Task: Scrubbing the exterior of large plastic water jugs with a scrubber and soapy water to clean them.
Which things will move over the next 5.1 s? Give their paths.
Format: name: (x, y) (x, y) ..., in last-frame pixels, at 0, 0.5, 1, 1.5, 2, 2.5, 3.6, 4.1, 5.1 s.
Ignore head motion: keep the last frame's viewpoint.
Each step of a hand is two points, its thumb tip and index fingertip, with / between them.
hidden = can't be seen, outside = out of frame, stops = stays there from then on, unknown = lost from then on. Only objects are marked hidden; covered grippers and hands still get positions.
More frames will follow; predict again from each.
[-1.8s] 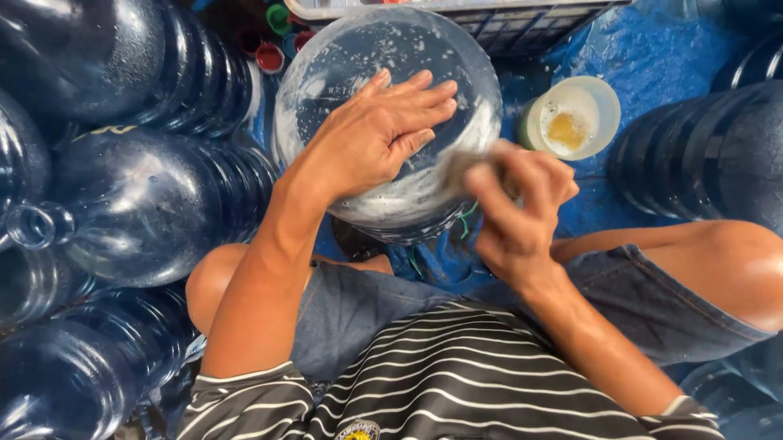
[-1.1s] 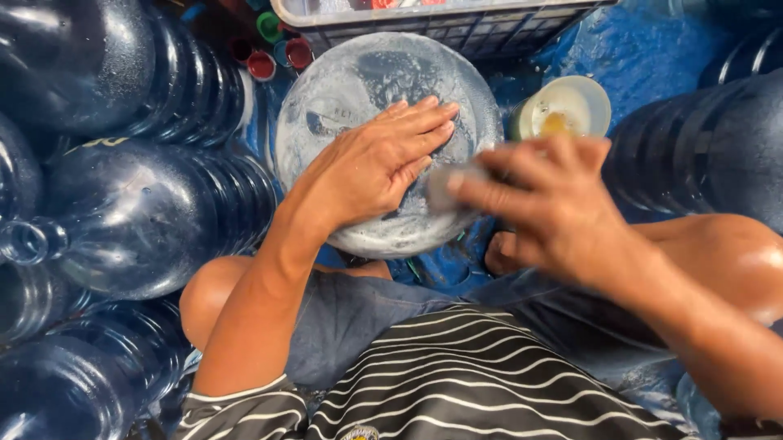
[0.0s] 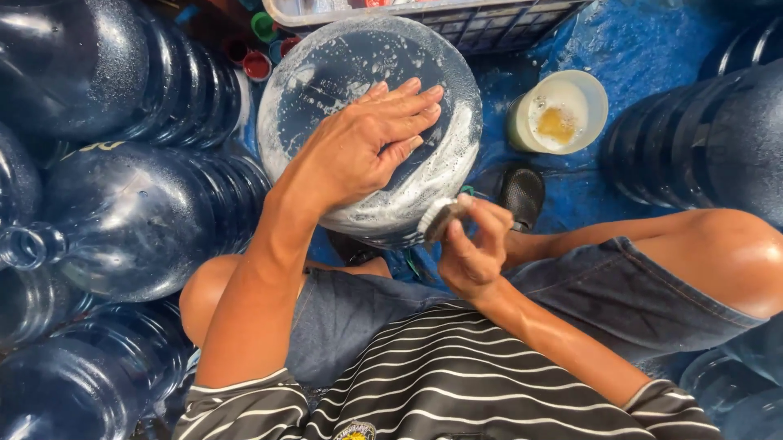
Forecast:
large blue plastic water jug: (369, 128) (374, 126) (370, 139) (369, 141) (363, 133) (367, 141) (369, 155) (367, 151) (403, 137)
small scrub brush: (443, 220) (493, 149) (452, 173) (449, 173) (480, 166) (472, 133) (483, 195) (463, 200) (380, 134)
left hand: (417, 140)/(441, 115) (418, 149)/(441, 125) (401, 176)/(437, 135) (394, 175)/(429, 124) (403, 164)/(424, 119) (411, 178)/(433, 150) (408, 219)/(423, 122) (414, 224)/(431, 129) (405, 188)/(407, 186)
right hand: (446, 223)/(446, 222) (484, 186)/(503, 147) (496, 229)/(451, 171) (487, 217)/(442, 170) (459, 200)/(484, 167) (493, 167)/(469, 135) (464, 230)/(458, 208) (475, 220)/(472, 192) (435, 153)/(385, 133)

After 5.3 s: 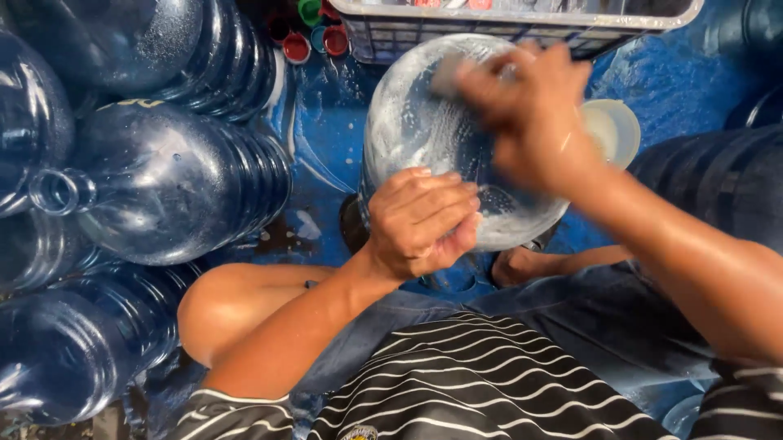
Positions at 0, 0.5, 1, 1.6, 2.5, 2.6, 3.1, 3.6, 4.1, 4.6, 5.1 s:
large blue plastic water jug: (470, 142) (477, 137) (477, 135) (485, 136) (482, 131) (477, 133) (438, 127) (423, 142) (432, 147) (422, 127) (413, 92)
small scrub brush: (462, 77) (456, 79) (528, 125) (521, 39) (451, 134) (509, 95) (584, 140) stops
left hand: (474, 210)/(477, 205) (483, 210)/(482, 205) (470, 203)/(469, 207) (479, 205)/(478, 209) (478, 204)/(477, 210) (468, 205)/(464, 212) (381, 173)/(365, 175) (351, 161)/(317, 70) (363, 138)/(358, 77) (353, 105)/(356, 44) (349, 91)/(343, 30)
right hand: (510, 115)/(454, 79) (512, 111)/(447, 77) (552, 168)/(525, 123) (551, 69)/(517, 22) (478, 168)/(445, 134) (565, 134)/(510, 94) (568, 102)/(557, 87) (528, 115)/(505, 103) (561, 20)/(556, 3) outside outside

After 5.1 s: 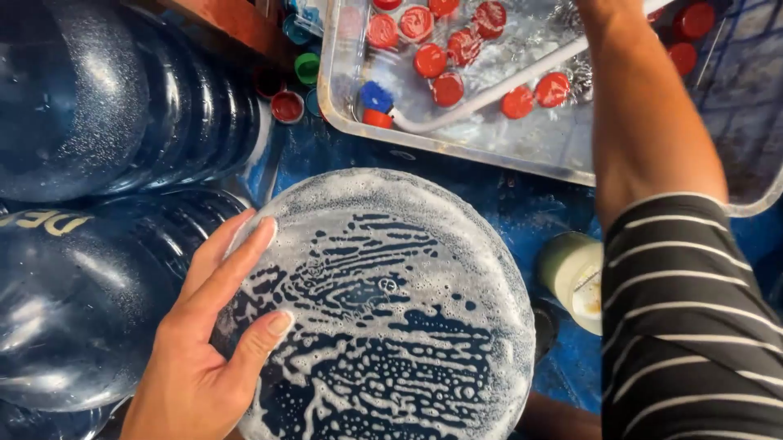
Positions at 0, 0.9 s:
large blue plastic water jug: (373, 315) (372, 215)
left hand: (286, 323)/(276, 232) (307, 192)/(263, 138)
right hand: (544, 2)/outside (532, 55)/outside

